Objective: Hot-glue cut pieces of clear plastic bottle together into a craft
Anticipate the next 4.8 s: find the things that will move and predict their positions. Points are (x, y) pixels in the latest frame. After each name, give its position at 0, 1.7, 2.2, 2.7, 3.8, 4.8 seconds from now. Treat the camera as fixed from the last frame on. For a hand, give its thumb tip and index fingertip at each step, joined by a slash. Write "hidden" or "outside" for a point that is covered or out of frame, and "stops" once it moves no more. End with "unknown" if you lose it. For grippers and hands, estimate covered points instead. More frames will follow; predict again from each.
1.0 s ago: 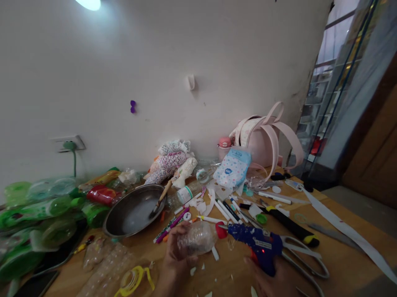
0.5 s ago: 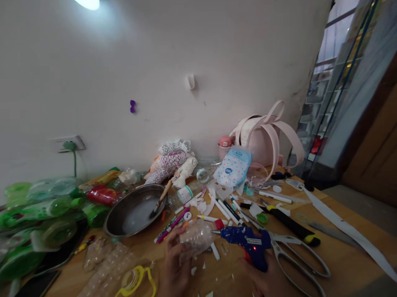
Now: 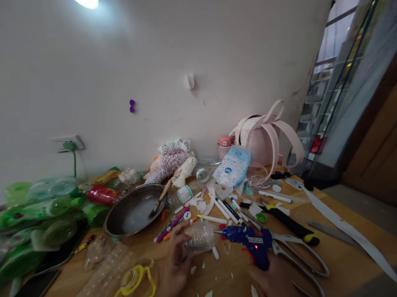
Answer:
clear plastic bottle: (200, 238) (202, 242) (202, 246) (202, 241) (201, 248) (191, 237)
blue hot glue gun: hidden hidden (254, 239) (247, 216) (225, 213) (234, 213)
red bottle cap: (222, 228) (227, 242) (228, 249) (226, 234) (222, 242) (224, 235)
left hand: (194, 248)/(190, 242) (198, 258)/(186, 249) (199, 262)/(187, 243) (199, 259)/(186, 236) (190, 243)/(192, 235) (185, 225)/(193, 230)

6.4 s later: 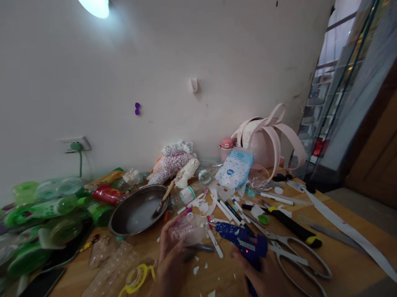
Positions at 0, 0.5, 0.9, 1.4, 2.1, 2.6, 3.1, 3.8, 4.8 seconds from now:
clear plastic bottle: (189, 230) (190, 236) (189, 232) (191, 226) (197, 232) (195, 232) (199, 240) (200, 241) (192, 234)
blue hot glue gun: (246, 242) (247, 239) (246, 242) (229, 212) (220, 221) (227, 217) (235, 219) (239, 220) (250, 231)
left hand: (184, 239)/(176, 220) (190, 240)/(176, 235) (190, 238)/(178, 225) (193, 236)/(176, 233) (196, 250)/(185, 231) (197, 246)/(182, 223) (200, 249)/(193, 232) (201, 249)/(196, 232) unknown
right hand: (234, 251)/(236, 261) (232, 246)/(233, 256) (232, 251)/(233, 255) (214, 222)/(218, 224) (203, 233)/(211, 234) (215, 222)/(218, 234) (217, 226)/(221, 231) (222, 227)/(226, 237) (241, 234)/(234, 241)

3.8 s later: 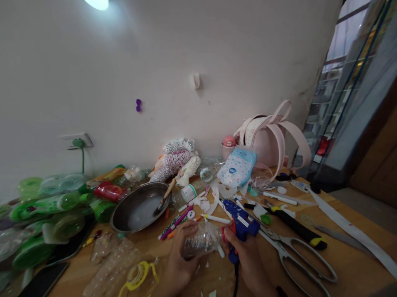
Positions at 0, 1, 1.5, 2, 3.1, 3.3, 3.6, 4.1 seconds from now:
clear plastic bottle: (202, 240) (193, 233) (188, 229) (196, 234) (202, 245) (203, 246) (206, 245) hidden
blue hot glue gun: (241, 220) (253, 232) hidden hidden (244, 233) (244, 232) (252, 227) (242, 232)
red bottle cap: (226, 235) hidden hidden hidden (222, 245) (223, 244) (230, 240) (226, 239)
right hand: (224, 226)/(228, 237) (243, 234)/(236, 241) unknown

